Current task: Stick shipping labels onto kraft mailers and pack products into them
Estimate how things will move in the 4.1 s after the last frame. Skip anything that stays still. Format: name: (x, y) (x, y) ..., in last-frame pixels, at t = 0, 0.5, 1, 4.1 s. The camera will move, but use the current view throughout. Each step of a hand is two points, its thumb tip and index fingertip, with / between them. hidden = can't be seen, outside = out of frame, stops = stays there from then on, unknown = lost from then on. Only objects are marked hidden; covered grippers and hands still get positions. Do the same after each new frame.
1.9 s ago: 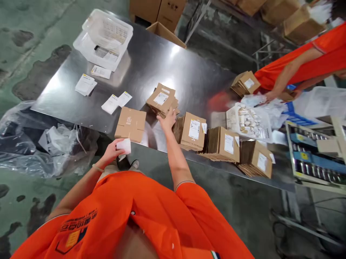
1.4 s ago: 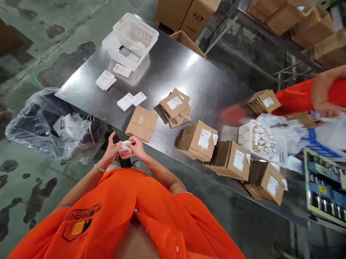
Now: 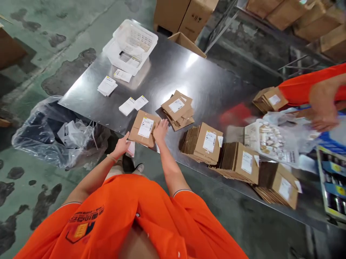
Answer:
kraft mailer: (144, 128) (158, 119) (173, 108) hidden
bundle of shipping labels: (130, 149) (133, 151) (127, 158) (128, 155)
white shipping label: (145, 127) (159, 118) (173, 108) hidden
white shipping label: hidden hidden (121, 150) (180, 103)
left hand: (130, 143)/(130, 137) (136, 149)/(135, 146) (114, 138)/(112, 139) (129, 149)/(126, 146)

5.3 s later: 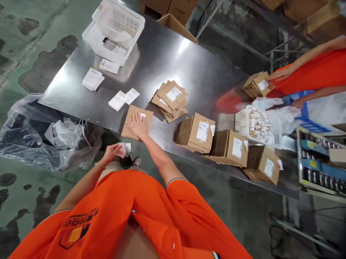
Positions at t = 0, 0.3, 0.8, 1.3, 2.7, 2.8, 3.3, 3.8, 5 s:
kraft mailer: (137, 123) (138, 123) (172, 100) (172, 98) (172, 98) (172, 98) hidden hidden hidden
kraft mailer: hidden hidden (137, 124) (137, 124) (137, 124) (138, 124) (171, 100) (173, 94) (173, 94)
bundle of shipping labels: (121, 150) (125, 147) (128, 147) (122, 149) (124, 143) (126, 144) (128, 146) (124, 153) (124, 150)
white shipping label: (139, 120) (139, 122) (173, 99) (172, 98) (172, 98) (172, 98) hidden hidden hidden
white shipping label: hidden hidden hidden (120, 142) (138, 123) (138, 124) (171, 100) (174, 93) (174, 93)
white shipping label: hidden hidden hidden hidden hidden hidden hidden (120, 149) (136, 123)
left hand: (123, 145)/(122, 146) (127, 139)/(128, 134) (129, 149)/(127, 140) (125, 150)/(121, 142) (125, 142)/(124, 136) (126, 141)/(125, 134) (132, 149)/(131, 141) (110, 136)/(108, 137) (125, 149)/(123, 153)
right hand: (134, 120)/(137, 111) (149, 126)/(150, 124) (157, 118)/(159, 117) (124, 145)/(125, 143) (141, 121)/(146, 115) (146, 123)/(150, 119) (173, 112)/(176, 110) (122, 150)/(122, 146) (135, 121)/(138, 111)

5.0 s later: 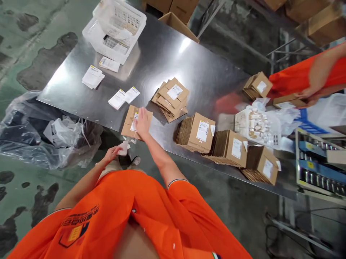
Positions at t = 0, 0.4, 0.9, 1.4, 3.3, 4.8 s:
kraft mailer: (136, 122) (138, 122) (172, 98) (171, 95) hidden hidden
kraft mailer: hidden hidden (137, 123) (137, 123) (175, 94) (174, 91)
white shipping label: (136, 122) (140, 121) (172, 97) (171, 94) hidden hidden
white shipping label: hidden hidden hidden (122, 145) (174, 94) (174, 90)
left hand: (125, 147)/(122, 151) (126, 140)/(126, 132) (129, 150)/(129, 138) (125, 144)/(122, 139) (130, 149)/(129, 141) (132, 149)/(127, 149)
right hand: (135, 119)/(139, 110) (147, 129)/(150, 125) (156, 117)/(159, 113) (125, 144)/(126, 142) (178, 105)/(186, 102) (144, 116)/(146, 111)

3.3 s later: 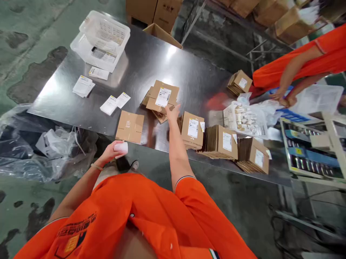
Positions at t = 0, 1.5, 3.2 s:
white shipping label: hidden (131, 126) (162, 99)
left hand: (124, 152)/(123, 145) (127, 153)/(122, 154) (122, 150)/(115, 137)
right hand: (166, 107)/(174, 103) (136, 120)/(138, 114) (121, 145)/(122, 144)

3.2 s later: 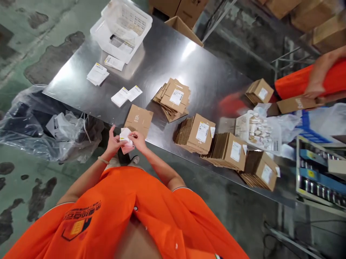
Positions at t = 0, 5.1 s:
white shipping label: (126, 135) (181, 94)

